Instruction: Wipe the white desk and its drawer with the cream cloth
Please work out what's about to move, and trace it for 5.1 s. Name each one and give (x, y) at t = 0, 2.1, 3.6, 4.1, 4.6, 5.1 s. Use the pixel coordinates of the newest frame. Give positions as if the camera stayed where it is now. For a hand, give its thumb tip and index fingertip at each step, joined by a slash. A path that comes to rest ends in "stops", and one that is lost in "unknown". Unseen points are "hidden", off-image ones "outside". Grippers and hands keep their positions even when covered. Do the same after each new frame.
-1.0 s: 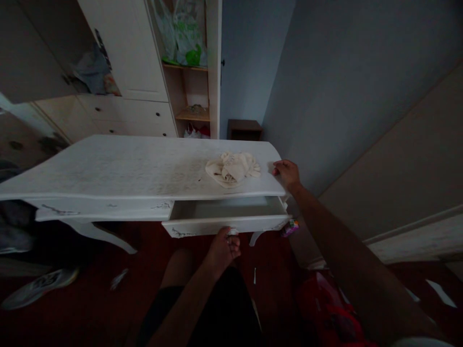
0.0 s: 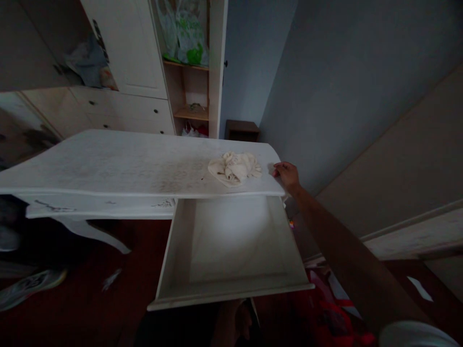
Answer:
cream cloth: (234, 168) (229, 231) (199, 231) (222, 231) (258, 226) (218, 219)
left hand: (244, 294)/(246, 310) (238, 298)/(245, 294) (236, 302)/(244, 302) (242, 309)/(249, 298) (231, 297)/(246, 296) (227, 304)/(245, 298)
right hand: (275, 165)/(274, 168) (232, 231)/(230, 213) (188, 230)/(191, 211) (217, 239)/(215, 221) (251, 214)/(257, 206) (209, 207)/(216, 200)

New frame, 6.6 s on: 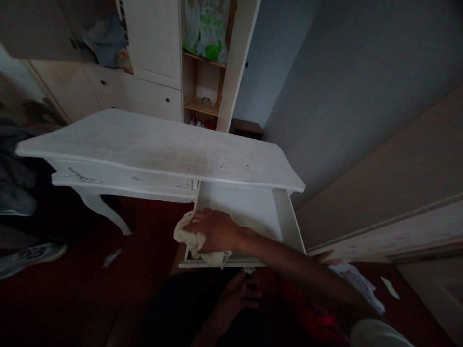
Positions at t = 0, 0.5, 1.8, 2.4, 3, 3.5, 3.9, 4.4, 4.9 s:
cream cloth: (197, 239) (275, 251) (245, 206) (212, 207) (220, 232) (269, 232) (267, 213) (262, 210) (224, 217)
white desk drawer: (245, 227) (229, 235) (237, 231) (242, 228) (243, 225) (237, 225) (233, 228) (236, 229) (241, 228)
right hand: (194, 249)/(183, 234) (279, 262)/(265, 248) (245, 194)/(248, 189) (203, 201)/(203, 189) (217, 253)/(211, 257) (270, 243)/(259, 239) (264, 208)/(261, 196) (258, 198)/(260, 192) (213, 209)/(212, 200)

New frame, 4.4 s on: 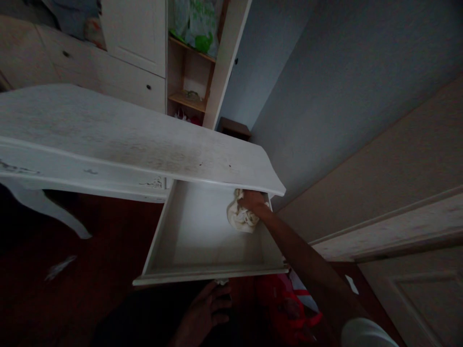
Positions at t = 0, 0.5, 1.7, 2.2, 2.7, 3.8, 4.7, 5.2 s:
cream cloth: (242, 213) (200, 220) (243, 150) (245, 162) stops
white desk drawer: (213, 234) (219, 232) (222, 232) (218, 230) (219, 228) (223, 213) (225, 196) (222, 195)
left hand: (210, 298)/(218, 283) (211, 301)/(219, 283) (210, 300)/(220, 284) (212, 295)/(220, 287) (219, 280)/(226, 284) (226, 229)/(232, 239) (220, 188)/(227, 202) (168, 134)/(168, 146)
right hand: (240, 201)/(242, 194) (189, 212)/(188, 201) (253, 155)/(256, 143) (255, 160)/(254, 156) (266, 161)/(258, 160) (260, 165)/(261, 162) stops

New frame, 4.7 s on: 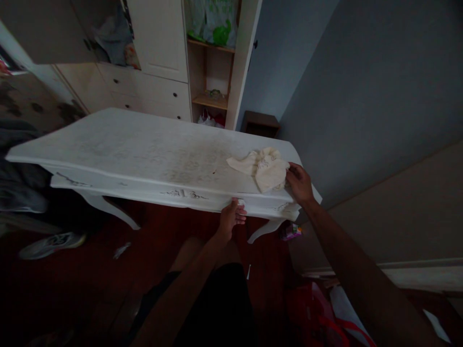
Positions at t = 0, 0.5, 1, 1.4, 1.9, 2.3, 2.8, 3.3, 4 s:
cream cloth: (263, 169) (263, 169) (259, 170) (242, 169) (193, 209) (225, 220) (258, 220) (182, 209) (264, 221)
left hand: (236, 197)/(244, 212) (179, 145)/(180, 157) (161, 139)/(168, 148) (160, 139)/(168, 147) (161, 139)/(168, 147) (162, 138)/(168, 146) (171, 143)/(177, 150) stops
right hand: (284, 171)/(285, 165) (284, 170)/(284, 166) (265, 166)/(275, 152) (238, 169)/(243, 160) (195, 219)/(186, 216) (227, 223)/(222, 220) (264, 220)/(265, 207) (187, 213)/(180, 206) (268, 224)/(262, 215)

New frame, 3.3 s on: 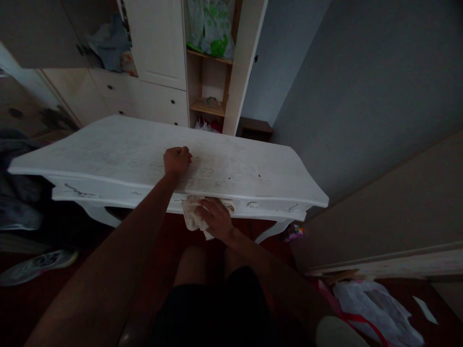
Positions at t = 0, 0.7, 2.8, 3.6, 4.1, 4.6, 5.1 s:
cream cloth: (199, 214) (278, 221) (250, 173) stops
right hand: (203, 219)/(196, 211) (282, 225)/(277, 216) unknown

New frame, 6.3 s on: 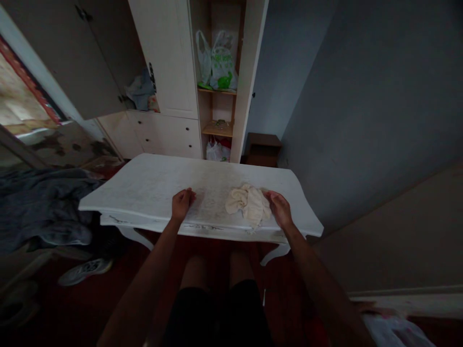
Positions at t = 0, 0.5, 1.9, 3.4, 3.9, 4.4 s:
cream cloth: (247, 203) (238, 204) (276, 245) (236, 246) (280, 250) (231, 192)
right hand: (270, 196)/(266, 193) (238, 211)/(241, 196) (285, 251)/(280, 242) (242, 253)/(236, 246) (284, 257)/(291, 242) (235, 203)/(240, 186)

